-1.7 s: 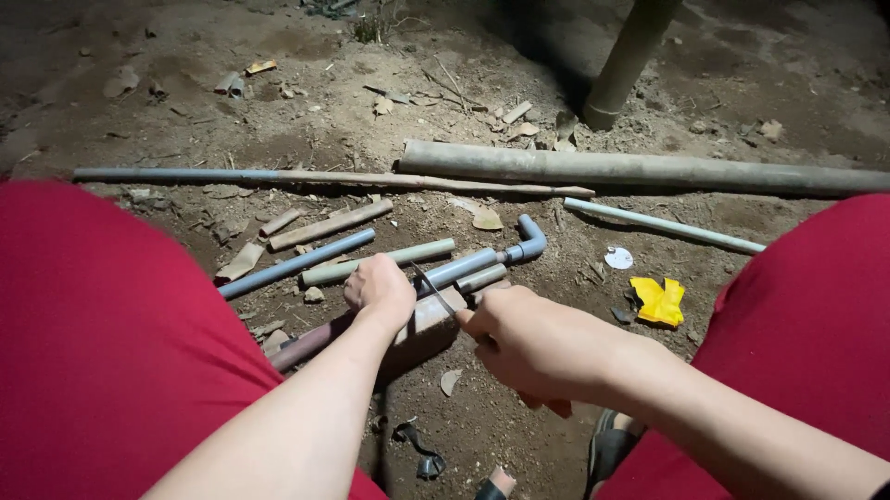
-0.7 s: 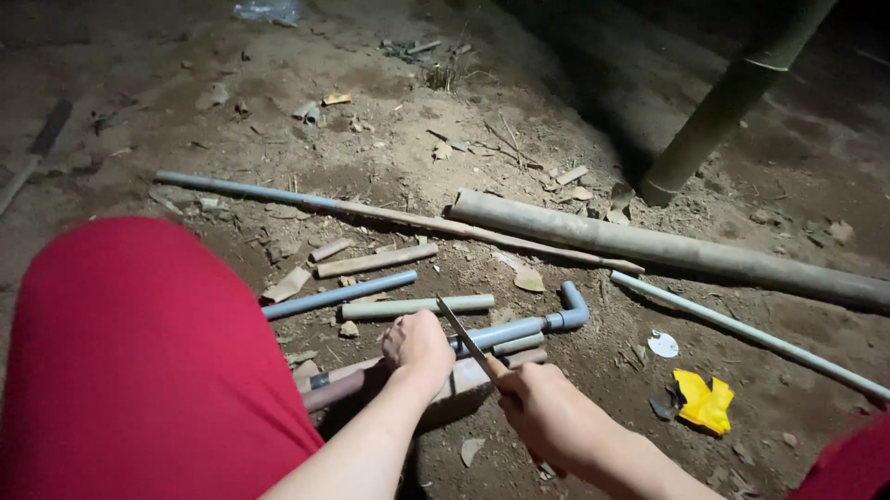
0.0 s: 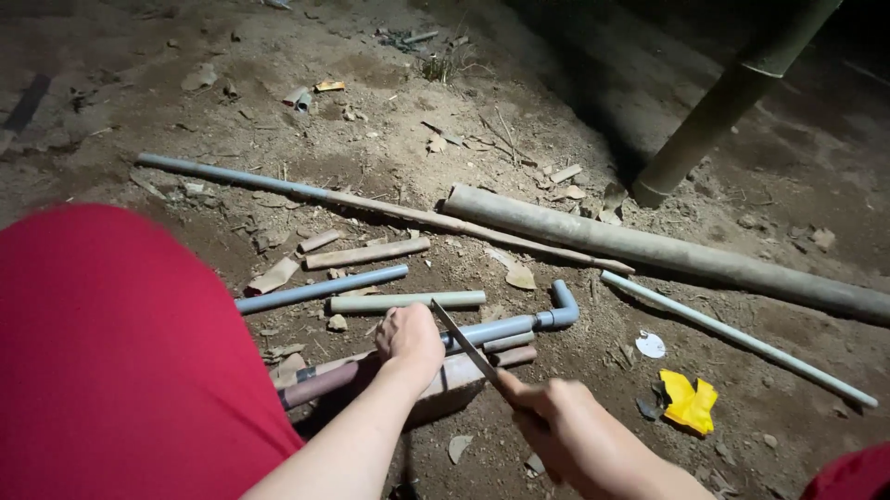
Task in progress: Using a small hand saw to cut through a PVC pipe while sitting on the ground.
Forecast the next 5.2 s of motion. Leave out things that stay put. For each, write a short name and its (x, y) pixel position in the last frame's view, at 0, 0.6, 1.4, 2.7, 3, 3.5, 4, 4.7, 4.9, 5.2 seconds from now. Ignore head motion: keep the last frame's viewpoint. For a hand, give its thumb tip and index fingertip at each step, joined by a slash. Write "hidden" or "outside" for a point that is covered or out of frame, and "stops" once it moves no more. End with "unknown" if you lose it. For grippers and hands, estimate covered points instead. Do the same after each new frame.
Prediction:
small hand saw with red handle: (491, 375) (487, 370) (482, 364) (486, 373) (485, 378) (477, 363) (481, 368) (478, 365) (487, 381) (489, 378)
left hand: (409, 329)/(423, 340) (417, 335)/(424, 340) (424, 343)/(421, 330) (444, 350)/(427, 349) (425, 360)/(423, 348) (431, 353)/(427, 350) (428, 370)/(425, 348) (427, 377)/(423, 347) (428, 355)/(423, 344) (433, 346)/(425, 341)
right hand: (519, 424)/(488, 403) (511, 418)/(487, 407) (506, 400)/(484, 375) (512, 418)/(478, 386) (510, 426)/(481, 382) (489, 397)/(471, 382) (503, 415)/(505, 432) (493, 405)/(486, 417) (518, 438)/(490, 398) (509, 431)/(496, 444)

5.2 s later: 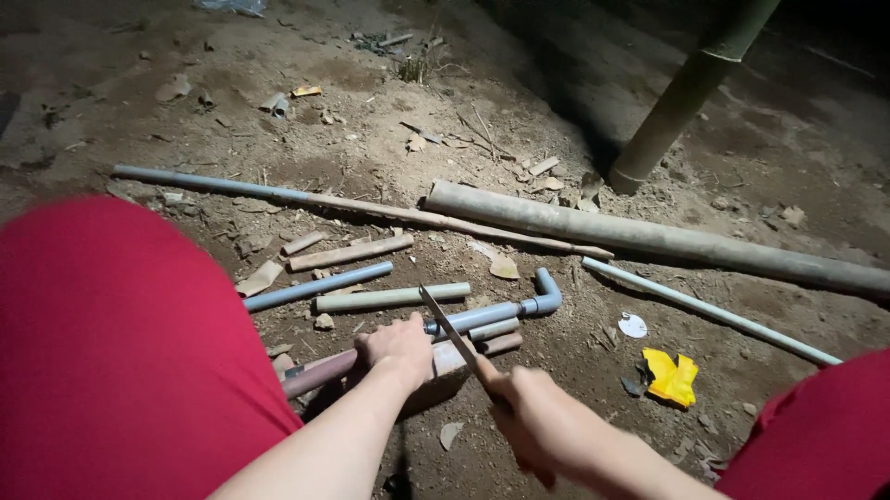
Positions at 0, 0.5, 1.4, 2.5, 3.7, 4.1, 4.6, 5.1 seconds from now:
small hand saw with red handle: (473, 364) (482, 384) (469, 356) (475, 365) (470, 355) (471, 352) (479, 370) (477, 364)
right hand: (495, 413)/(484, 427) (520, 451)/(491, 397) (487, 399)/(495, 420) (502, 414)/(493, 439) (488, 396)/(482, 401) (491, 388)/(482, 394) (510, 421)/(483, 411) (506, 414)/(487, 414)

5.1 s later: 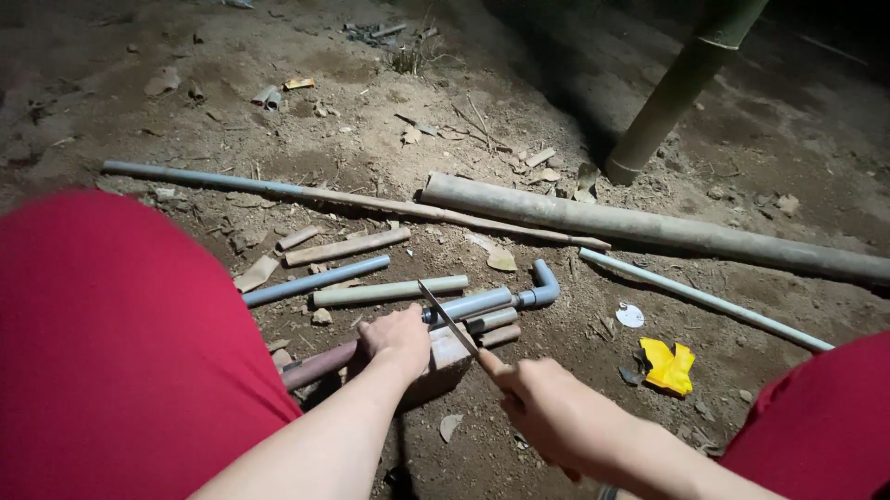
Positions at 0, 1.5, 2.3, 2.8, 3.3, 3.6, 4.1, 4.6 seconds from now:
small hand saw with red handle: (477, 354) (473, 352) (466, 332) (475, 344) (477, 334) (469, 332) (481, 348) (472, 335)
right hand: (506, 404)/(487, 404) (500, 403)/(485, 407) (478, 359)/(488, 378) (497, 379)/(476, 377) (502, 367)/(495, 377) (495, 371)/(499, 392) (506, 386)/(511, 410) (486, 367)/(491, 382)

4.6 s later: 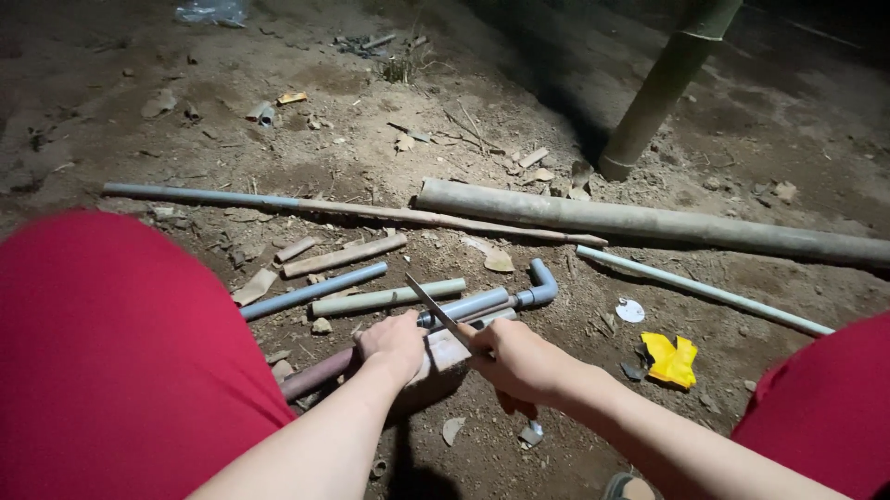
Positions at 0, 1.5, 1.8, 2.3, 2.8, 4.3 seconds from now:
small hand saw with red handle: (462, 337) (462, 338) (472, 352) (468, 351) (455, 335) (453, 281)
left hand: (424, 327)/(414, 332) (418, 331)/(414, 332) (420, 324)/(408, 333) (422, 327)/(410, 335) (421, 327)/(409, 335) (412, 343)/(402, 348)
right hand: (477, 369)/(482, 384) (481, 363)/(478, 378) (504, 401)/(470, 375) (493, 394)/(473, 390) (474, 362)/(453, 346) (479, 334)/(495, 340)

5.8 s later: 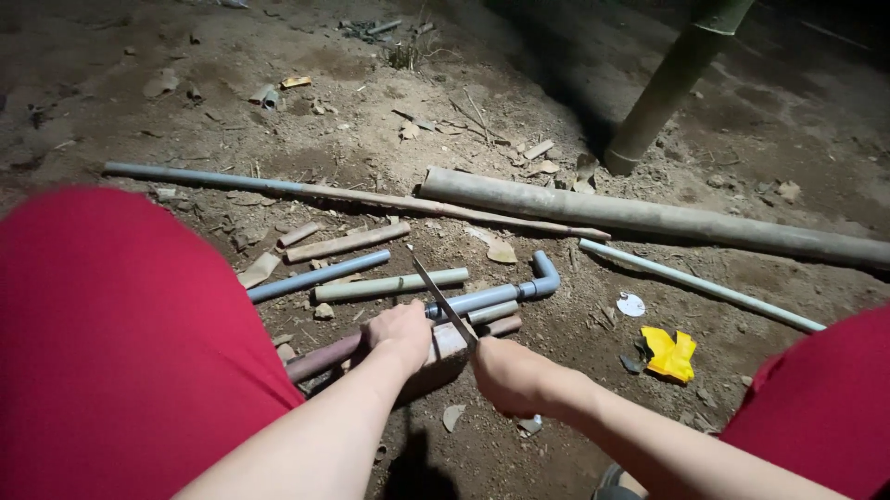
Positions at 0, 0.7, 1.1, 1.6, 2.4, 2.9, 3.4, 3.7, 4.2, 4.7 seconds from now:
small hand saw with red handle: (458, 322) (489, 367) (469, 330) (481, 343) (468, 327) (487, 346) (471, 330) (473, 328) (482, 346) (471, 330)
right hand: (501, 381)/(528, 373) (526, 433)/(506, 354) (495, 364)/(467, 341) (515, 392)/(478, 351) (496, 369)/(479, 366) (527, 397)/(476, 348) (494, 374)/(476, 364) (506, 373)/(471, 347) (519, 400)/(473, 354) (497, 378)/(472, 358)

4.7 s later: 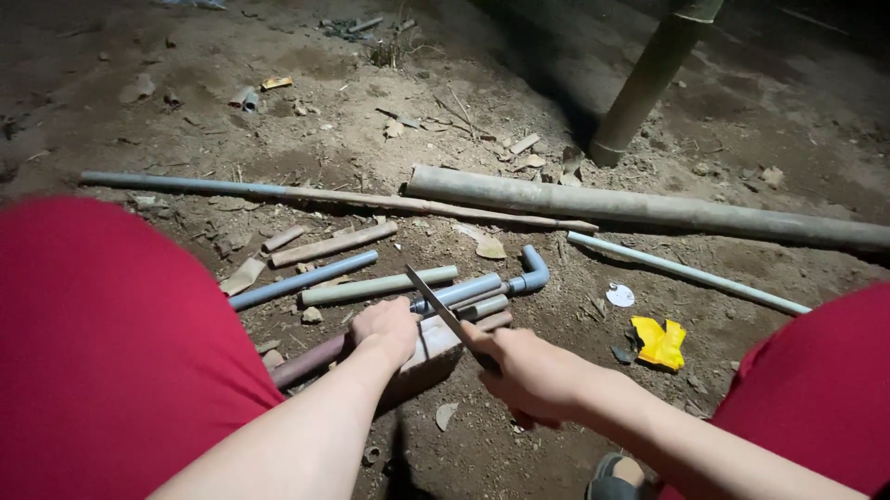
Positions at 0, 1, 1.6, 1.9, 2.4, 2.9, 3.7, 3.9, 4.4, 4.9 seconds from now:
small hand saw with red handle: (459, 331) (462, 333) (475, 345) (459, 328) (461, 326) (469, 347) (455, 333) (471, 333) (450, 311) (470, 339)
right hand: (486, 378)/(461, 359) (478, 371)/(471, 372) (517, 390)/(464, 351) (482, 361)/(470, 364) (481, 364)/(469, 359) (504, 400)/(459, 352) (492, 386)/(490, 402) (502, 368)/(490, 368) (464, 339)/(469, 349) (491, 372)/(482, 378)

